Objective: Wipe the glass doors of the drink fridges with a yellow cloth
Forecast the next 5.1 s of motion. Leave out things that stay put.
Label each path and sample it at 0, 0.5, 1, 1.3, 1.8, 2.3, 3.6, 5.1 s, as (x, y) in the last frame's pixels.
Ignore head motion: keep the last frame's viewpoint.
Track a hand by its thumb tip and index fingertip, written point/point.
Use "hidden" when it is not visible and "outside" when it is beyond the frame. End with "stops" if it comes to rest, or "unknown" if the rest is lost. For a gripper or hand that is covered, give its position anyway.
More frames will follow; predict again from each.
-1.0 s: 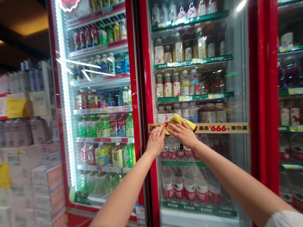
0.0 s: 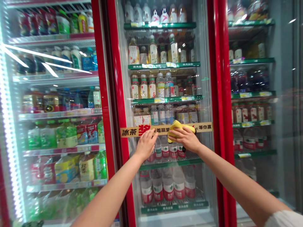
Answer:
yellow cloth: (180, 129) (193, 122) (195, 119) (208, 128) (211, 141) (206, 141) (177, 146) (170, 158)
left hand: (152, 144)/(158, 134) (165, 142)/(170, 131) (178, 141)/(182, 127) (181, 143)/(187, 129) (180, 147)/(187, 133) (173, 154)/(180, 139) (149, 163)/(155, 146) (138, 175)/(142, 163)
right hand: (177, 136)/(168, 134) (189, 130)/(179, 124) (192, 127)/(184, 119) (202, 130)/(200, 118) (207, 144)/(205, 131) (202, 146)/(194, 138) (174, 153)/(164, 147) (167, 164)/(158, 160)

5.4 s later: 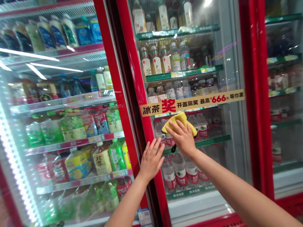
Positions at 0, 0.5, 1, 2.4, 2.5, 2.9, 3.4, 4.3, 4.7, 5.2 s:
yellow cloth: (179, 124) (172, 132) (160, 133) (167, 138) (171, 140) (185, 141) (198, 142) (220, 128) (229, 125) (238, 120)
left hand: (163, 156)/(165, 144) (158, 164)/(155, 149) (158, 173)/(158, 162) (161, 188)/(163, 177) (161, 187)/(162, 175) (164, 181)/(163, 167) (174, 166)/(171, 150) (193, 149)/(193, 134) (204, 147)/(206, 133) (214, 144)/(219, 130)
right hand: (177, 133)/(169, 127) (168, 141)/(158, 136) (155, 143)/(145, 140) (167, 154)/(154, 151) (169, 154)/(157, 149) (180, 153)/(170, 145) (190, 148)/(182, 139) (212, 132)/(205, 122) (218, 130)/(216, 119) (234, 124)/(227, 114)

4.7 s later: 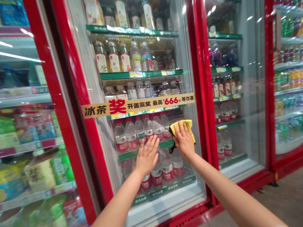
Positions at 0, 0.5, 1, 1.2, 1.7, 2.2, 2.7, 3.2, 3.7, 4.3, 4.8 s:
yellow cloth: (182, 131) (191, 125) (195, 126) (196, 127) (196, 138) (188, 141) (186, 147) (180, 146) (170, 148) (156, 143) (140, 155)
left hand: (158, 153)/(159, 139) (168, 149)/(170, 136) (174, 151)/(176, 136) (177, 153)/(178, 138) (179, 162)/(180, 146) (172, 165)/(171, 147) (162, 170)/(164, 153) (155, 171)/(155, 153) (142, 174)/(142, 157) (124, 184)/(124, 166) (115, 193)/(114, 175)
right hand: (174, 135)/(172, 125) (188, 129)/(182, 120) (193, 131)/(187, 121) (193, 132)/(188, 121) (193, 145)/(189, 134) (186, 147)/(179, 140) (182, 153)/(174, 150) (173, 152)/(167, 148) (164, 155)/(155, 152) (149, 152)/(141, 146) (134, 165)/(124, 161)

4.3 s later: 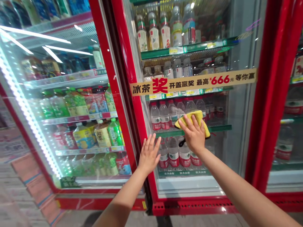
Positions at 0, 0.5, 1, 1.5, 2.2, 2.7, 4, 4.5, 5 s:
yellow cloth: (193, 123) (175, 131) (157, 129) (156, 131) (158, 156) (171, 154) (209, 139) (220, 141) (234, 148)
left hand: (160, 153)/(161, 138) (152, 158)/(153, 144) (150, 164)/(150, 152) (153, 179)/(153, 165) (156, 185)/(157, 172) (158, 175)/(158, 163) (181, 164)/(179, 151) (189, 164)/(188, 152) (196, 165)/(200, 154)
right hand: (184, 131)/(177, 123) (170, 139)/(161, 135) (152, 139)/(143, 136) (149, 142)/(141, 139) (154, 164)/(146, 161) (168, 164)/(162, 157) (200, 150)/(198, 137) (209, 150)/(209, 137) (224, 154)/(231, 139)

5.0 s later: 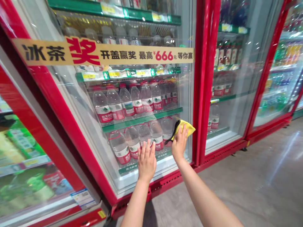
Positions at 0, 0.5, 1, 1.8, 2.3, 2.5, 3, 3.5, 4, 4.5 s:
yellow cloth: (183, 130) (187, 128) (189, 139) (186, 145) (181, 150) (161, 151) (148, 152) (135, 163) (121, 172) (113, 164)
left hand: (153, 155)/(155, 143) (162, 155)/(167, 142) (165, 156)/(169, 144) (153, 164)/(158, 151) (137, 169)/(140, 156) (134, 172)/(136, 159) (123, 178)/(123, 165) (113, 190)/(112, 176) (106, 199)/(104, 184) (109, 205)/(110, 190)
right hand: (177, 137)/(180, 122) (183, 130)/(189, 120) (186, 140)/(194, 133) (179, 149)/(181, 137) (173, 156)/(173, 144) (159, 157)/(155, 147) (143, 162)/(136, 157) (131, 172)/(120, 169) (112, 183)/(101, 182) (105, 175)/(91, 174)

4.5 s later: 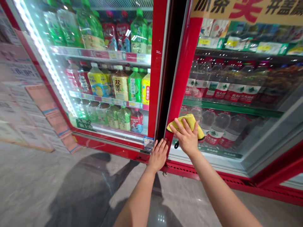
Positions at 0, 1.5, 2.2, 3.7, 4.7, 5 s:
yellow cloth: (187, 127) (187, 146) (214, 148) (258, 152) (236, 153) (218, 158)
left hand: (165, 153)/(168, 144) (165, 156)/(169, 144) (179, 147)/(185, 138) (209, 155)/(223, 150) (195, 158)/(206, 153) (188, 157)/(198, 151)
right hand: (176, 131)/(169, 125) (183, 153)/(173, 150) (206, 153)/(198, 146) (246, 153)/(264, 150) (222, 152)/(238, 149) (214, 164)/(206, 155)

